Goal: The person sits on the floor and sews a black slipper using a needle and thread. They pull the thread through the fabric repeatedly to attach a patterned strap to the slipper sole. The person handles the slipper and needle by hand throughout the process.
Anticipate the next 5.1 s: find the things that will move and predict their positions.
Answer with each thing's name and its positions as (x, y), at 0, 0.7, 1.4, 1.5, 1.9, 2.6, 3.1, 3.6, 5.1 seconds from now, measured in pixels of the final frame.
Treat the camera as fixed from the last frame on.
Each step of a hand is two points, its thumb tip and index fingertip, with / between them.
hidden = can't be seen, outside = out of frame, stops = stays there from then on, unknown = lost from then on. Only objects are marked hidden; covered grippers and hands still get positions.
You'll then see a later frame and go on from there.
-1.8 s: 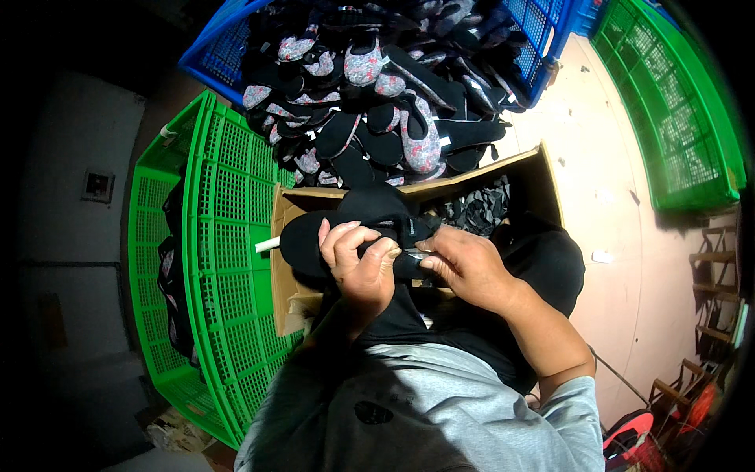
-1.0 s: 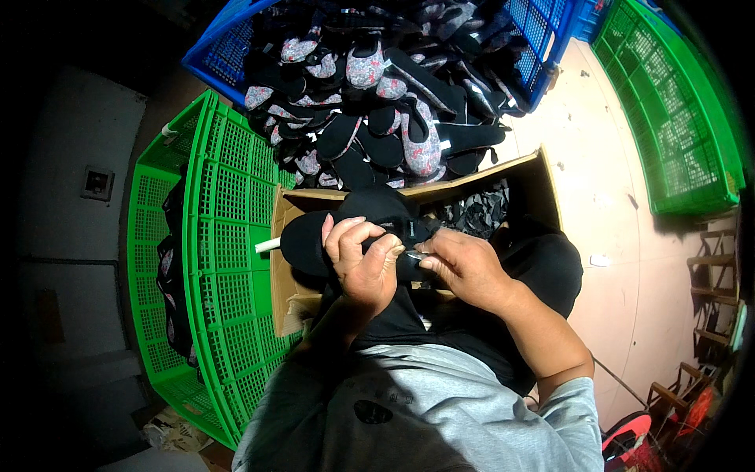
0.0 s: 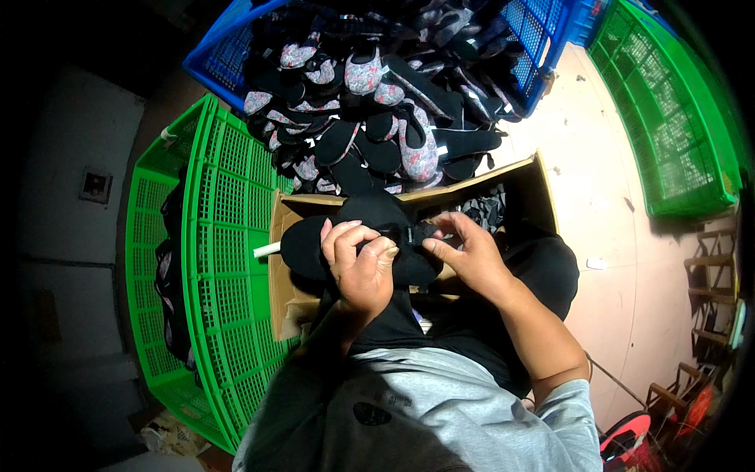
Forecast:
small metal thread snips: (439, 236) hidden hidden hidden (421, 244) (412, 259) (411, 260) (416, 248) (412, 259)
sewing needle with thread: hidden (393, 196) (407, 259) (406, 261) (403, 266) (404, 263) stops
left hand: (397, 247)/(388, 243) (409, 190)/(410, 183) (400, 268)/(392, 260) (402, 271)/(392, 263) (403, 276)/(392, 271) (403, 272)/(396, 269) (405, 275)/(395, 271) stops
right hand: (429, 243)/(435, 225) (422, 256)/(423, 245) (415, 271)/(419, 258) (415, 276)/(420, 262) (420, 251)/(424, 239) (415, 268)/(414, 253) (414, 270)/(415, 255) (418, 260)/(416, 247) (416, 267)/(418, 256)

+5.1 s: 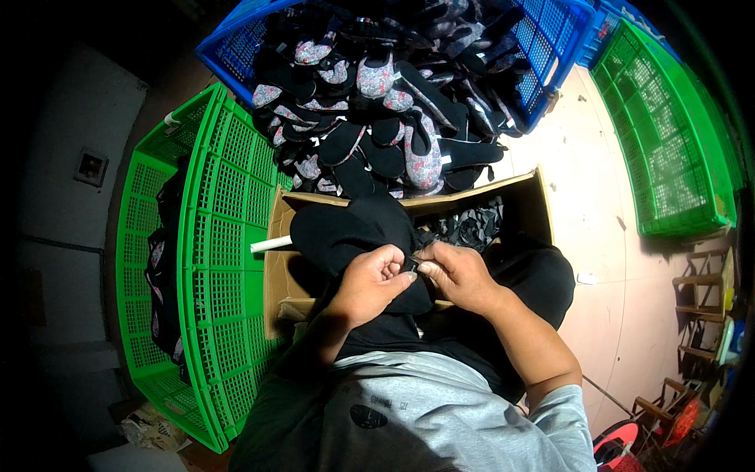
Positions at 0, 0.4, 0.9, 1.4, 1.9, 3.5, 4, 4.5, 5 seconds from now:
small metal thread snips: (418, 262) (429, 240) hidden hidden hidden hidden hidden hidden hidden
right hand: (421, 270)/(424, 259) (426, 250)/(430, 243) (424, 259)/(431, 253) (423, 258)/(428, 255) (432, 243)/(439, 245) (427, 256)/(433, 250) (425, 253)/(431, 247) (416, 268)/(425, 256) (416, 265)/(427, 262)

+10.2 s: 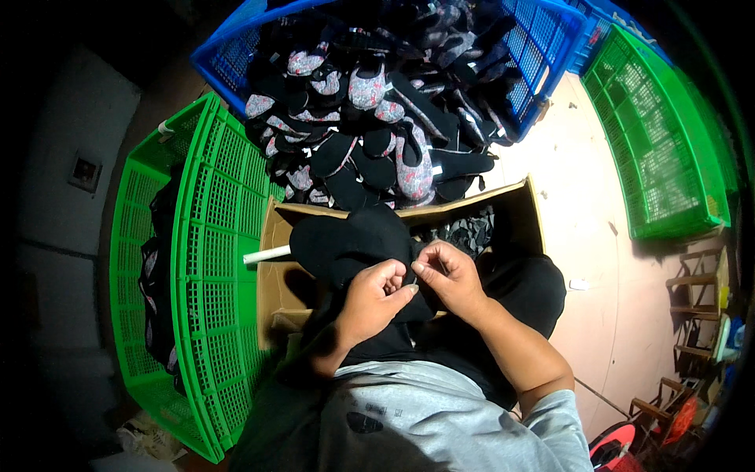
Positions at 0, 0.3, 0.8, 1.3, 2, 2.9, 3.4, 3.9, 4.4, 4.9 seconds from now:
right hand: (414, 269)/(420, 266) (418, 262)/(424, 261) (413, 269)/(418, 265) (418, 263)/(426, 260) (423, 257)/(428, 256) (416, 269)/(421, 265) stops

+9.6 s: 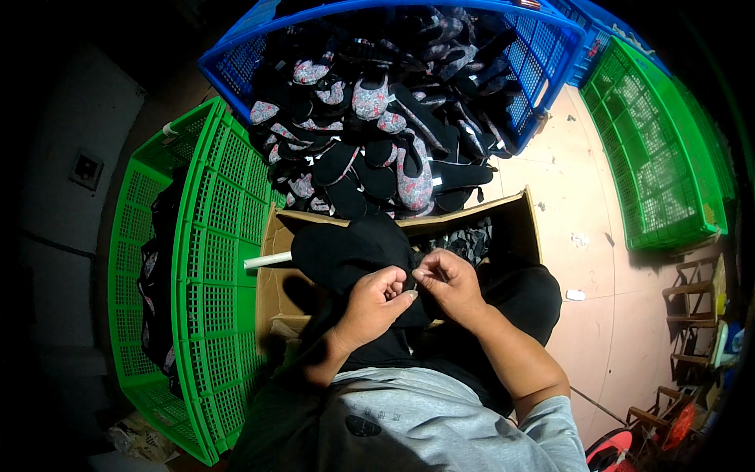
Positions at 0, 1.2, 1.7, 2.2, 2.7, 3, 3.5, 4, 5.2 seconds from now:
black slipper with floral lining: (353, 270) (370, 271) (368, 263) (377, 248) (385, 233) (420, 220) (427, 217) (448, 209) (447, 213)
left hand: (414, 296)/(404, 291) (418, 290)/(427, 259) (424, 294)/(424, 277) (416, 320)/(397, 316) (410, 314)/(397, 311) (413, 295)/(420, 275) (440, 307)/(454, 281) (431, 289)/(430, 256) (440, 283)/(426, 258)
right hand: (416, 274)/(423, 271) (445, 236)/(434, 245) (442, 236)/(425, 249) (416, 260)/(398, 258) (419, 257)/(401, 252) (441, 238)/(424, 239) (451, 233)/(433, 229) (464, 228)/(446, 223) (461, 228)/(448, 228)

